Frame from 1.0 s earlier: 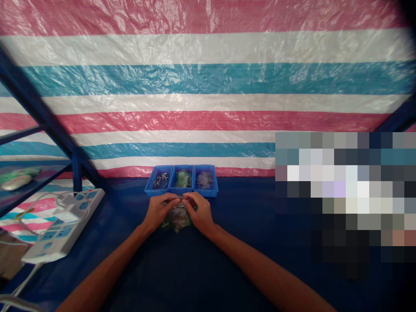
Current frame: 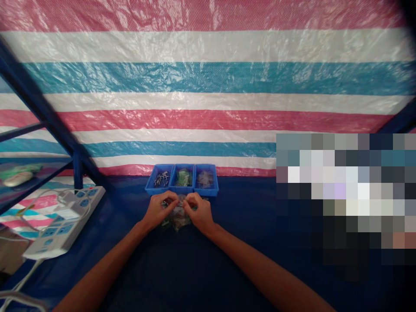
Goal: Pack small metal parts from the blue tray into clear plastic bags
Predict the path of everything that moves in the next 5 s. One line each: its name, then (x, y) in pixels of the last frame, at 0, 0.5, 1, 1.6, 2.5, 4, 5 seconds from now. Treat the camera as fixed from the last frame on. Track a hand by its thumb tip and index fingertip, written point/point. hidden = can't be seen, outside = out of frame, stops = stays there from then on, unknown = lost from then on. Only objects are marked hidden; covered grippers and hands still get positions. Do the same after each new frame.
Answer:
left hand: (178, 202)/(178, 203) (178, 200)/(179, 201) (177, 200)/(178, 193) (177, 198)/(174, 191) (180, 208)/(183, 198) (178, 206)/(182, 194) (174, 195)/(177, 193)
right hand: (186, 204)/(186, 203) (184, 202)/(182, 201) (186, 200)/(182, 202) (186, 202)/(183, 197) (192, 195)/(189, 192) (183, 210)/(182, 199) (183, 207)/(183, 207)

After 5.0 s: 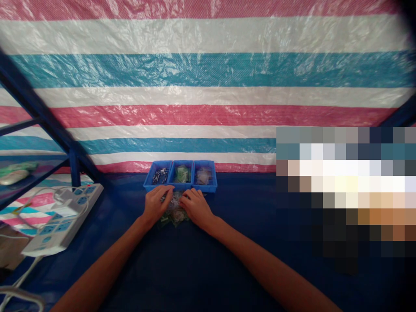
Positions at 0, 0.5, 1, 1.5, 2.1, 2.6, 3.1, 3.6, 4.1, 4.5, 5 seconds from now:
right hand: (181, 204)/(181, 203) (187, 195)/(186, 197) (190, 193)/(188, 196) (191, 194)/(188, 196) (190, 195)/(186, 197) (188, 197)/(185, 198) stops

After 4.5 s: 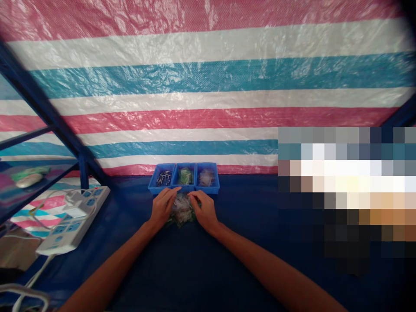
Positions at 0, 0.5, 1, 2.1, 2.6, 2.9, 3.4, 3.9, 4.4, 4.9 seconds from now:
left hand: (175, 196)/(180, 189) (177, 196)/(180, 190) (176, 197)/(179, 190) (175, 198)/(179, 195) (179, 199)/(180, 196) (178, 199)/(181, 199) (176, 198)/(180, 193) (178, 199)/(181, 191) (179, 200)/(180, 198) (175, 197)/(178, 195)
right hand: (192, 197)/(187, 198) (192, 197)/(186, 197) (186, 203)/(182, 202) (190, 198)/(185, 200) (192, 198)/(187, 199) (192, 198)/(187, 199) (188, 201)/(184, 198) (189, 199)/(185, 200) stops

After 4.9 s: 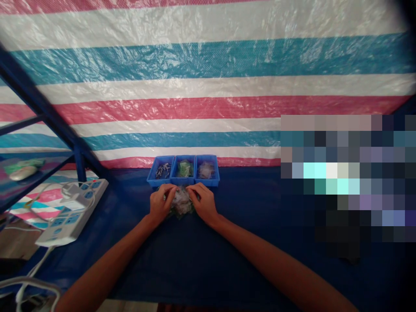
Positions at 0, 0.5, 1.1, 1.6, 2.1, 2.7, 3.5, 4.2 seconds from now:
left hand: (174, 190)/(177, 188) (179, 193)/(178, 188) (178, 192)/(180, 190) (156, 173)/(156, 171) (169, 183)/(170, 183) (169, 191)/(177, 191) (172, 195)/(177, 195) (173, 193)/(176, 195)

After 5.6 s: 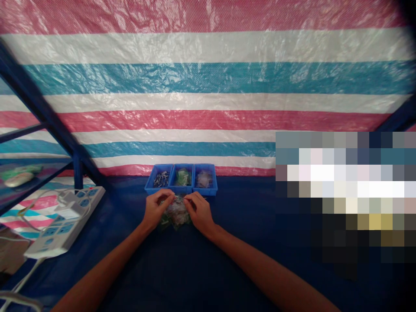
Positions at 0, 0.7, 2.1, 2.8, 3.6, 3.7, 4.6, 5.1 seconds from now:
left hand: (174, 198)/(174, 197) (176, 200)/(177, 201) (176, 201)/(179, 198) (175, 201)/(175, 207) (174, 201)/(176, 199) (175, 202)/(177, 199) (176, 201)/(176, 199) (171, 200)/(175, 195)

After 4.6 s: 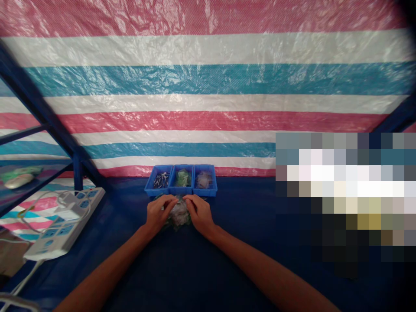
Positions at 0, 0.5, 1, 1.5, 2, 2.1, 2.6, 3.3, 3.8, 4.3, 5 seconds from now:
right hand: (189, 202)/(182, 201) (189, 202)/(182, 200) (184, 206)/(179, 203) (182, 207)/(179, 206) (188, 202)/(184, 205) stops

